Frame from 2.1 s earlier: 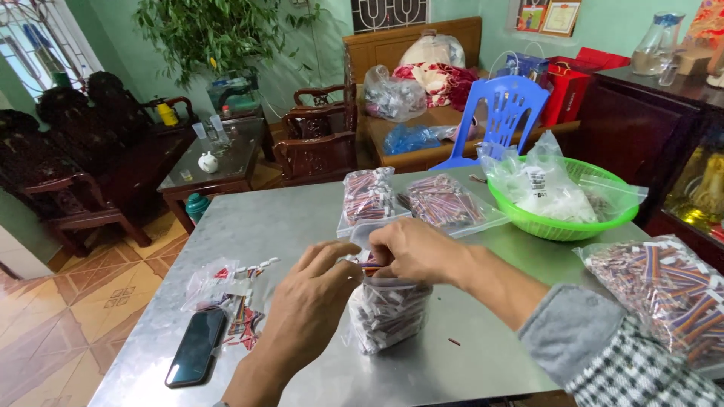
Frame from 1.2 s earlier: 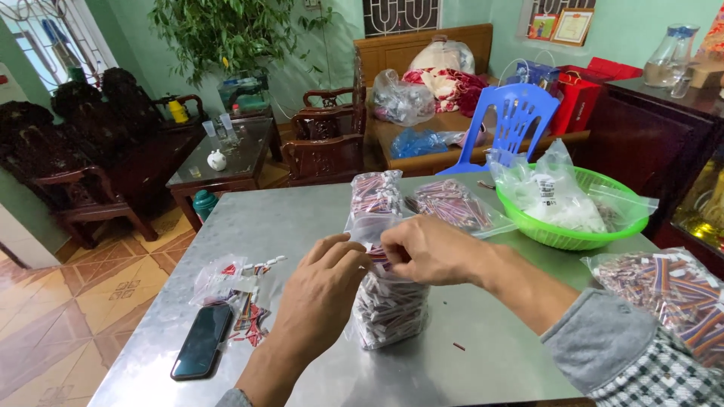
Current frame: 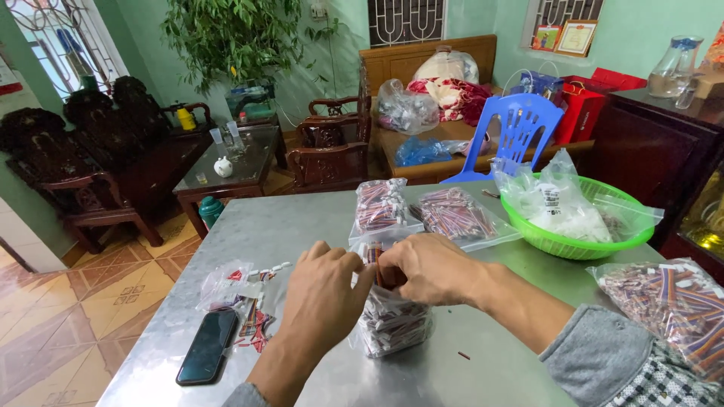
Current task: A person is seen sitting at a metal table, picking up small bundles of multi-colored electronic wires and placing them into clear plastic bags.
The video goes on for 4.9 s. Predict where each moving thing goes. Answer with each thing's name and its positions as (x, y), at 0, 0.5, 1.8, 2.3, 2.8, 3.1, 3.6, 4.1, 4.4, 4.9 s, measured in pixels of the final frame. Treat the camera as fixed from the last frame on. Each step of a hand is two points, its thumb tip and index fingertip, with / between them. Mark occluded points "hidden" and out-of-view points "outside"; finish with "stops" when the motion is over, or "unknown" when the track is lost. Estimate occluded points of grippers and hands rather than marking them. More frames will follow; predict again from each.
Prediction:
small bundle of multicolored wires: (380, 265) (395, 256) (389, 266) (388, 273) hidden hidden hidden hidden hidden hidden
left hand: (374, 265)/(356, 288) (387, 269)/(380, 279) (373, 280)/(372, 281) (370, 280)/(368, 284) (371, 283)/(369, 282) (362, 285)/(360, 288) (357, 285)/(352, 287) (364, 285)/(358, 285) (351, 285)/(346, 284) (344, 279)/(344, 275)
right hand: (378, 290)/(398, 290) (405, 263)/(388, 239) (371, 281)/(382, 274) (385, 293)/(384, 290) (383, 284)/(376, 290) (386, 266)/(379, 276) (407, 259)/(401, 257) (389, 260)/(394, 270) (385, 263)/(397, 260) (434, 278)/(451, 278)

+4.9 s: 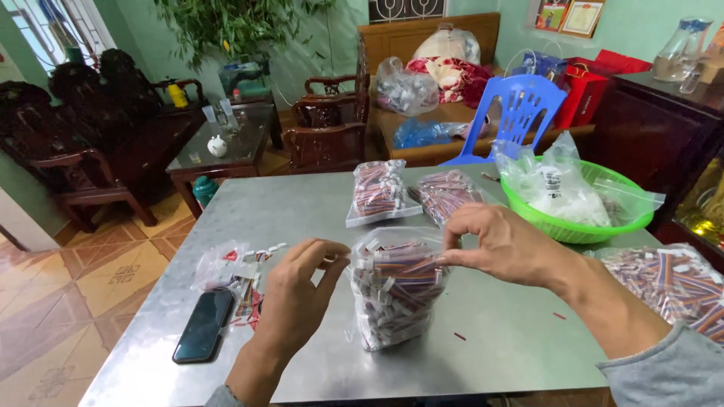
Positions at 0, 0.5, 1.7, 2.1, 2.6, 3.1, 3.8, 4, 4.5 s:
clear zip bag filled with multicolored wires: (395, 292) (393, 294) (396, 304) (393, 306) (395, 298) (389, 306) (395, 311) stops
left hand: (345, 261)/(346, 258) (346, 265)/(343, 263) (355, 279)/(357, 280) (360, 280)/(360, 278) unknown
right hand: (437, 261)/(455, 262) (392, 286)/(398, 264) (374, 277)/(380, 275) (375, 271)/(377, 271) (383, 271)/(389, 275) (380, 271)/(385, 273) (386, 274)/(378, 267) (386, 269)/(383, 269) (388, 263)/(386, 265)

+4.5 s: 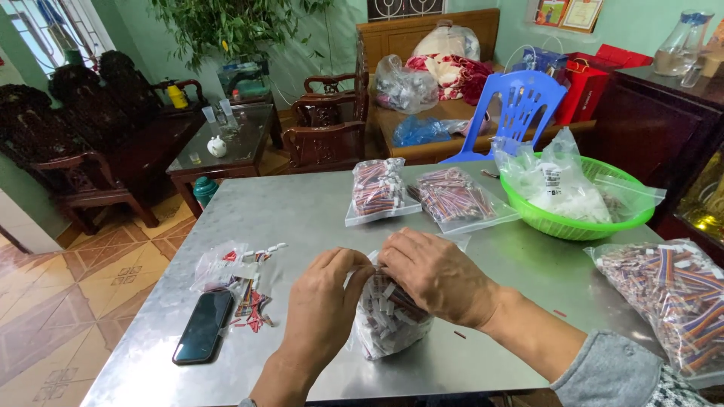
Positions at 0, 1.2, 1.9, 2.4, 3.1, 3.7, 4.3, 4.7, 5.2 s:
left hand: (368, 269)/(364, 271) (374, 278)/(369, 279) (364, 280)/(359, 279) (366, 276)/(361, 281) (366, 273)/(362, 277) (372, 274)/(368, 277) (370, 271)/(363, 280) (376, 272)/(370, 279) (386, 267)/(379, 276)
right hand: (386, 262)/(384, 263) (385, 274)/(385, 271) (387, 255)/(384, 261) (380, 274)/(377, 269) (387, 267)/(376, 267) (391, 263)/(385, 266) (391, 267)/(390, 265) (400, 263)/(406, 267) (417, 260)/(424, 265)

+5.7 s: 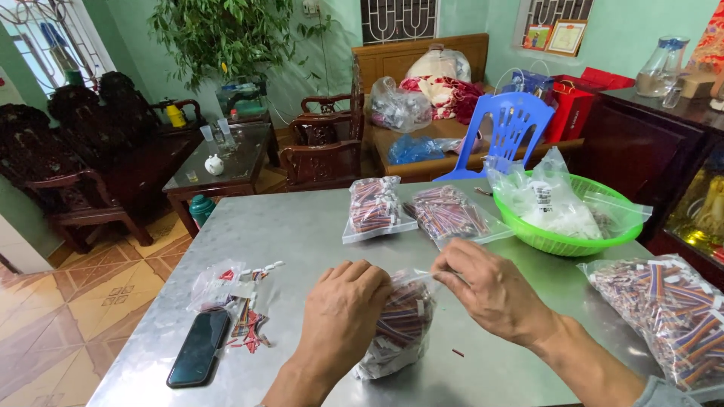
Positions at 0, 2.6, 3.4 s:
clear zip bag filled with multicolored wires: (394, 323) (401, 348) (362, 299)
left hand: (388, 287)/(382, 295) outside/(383, 389) (372, 342)/(382, 338)
right hand: (434, 275)/(442, 280) outside (469, 404)/(464, 394)

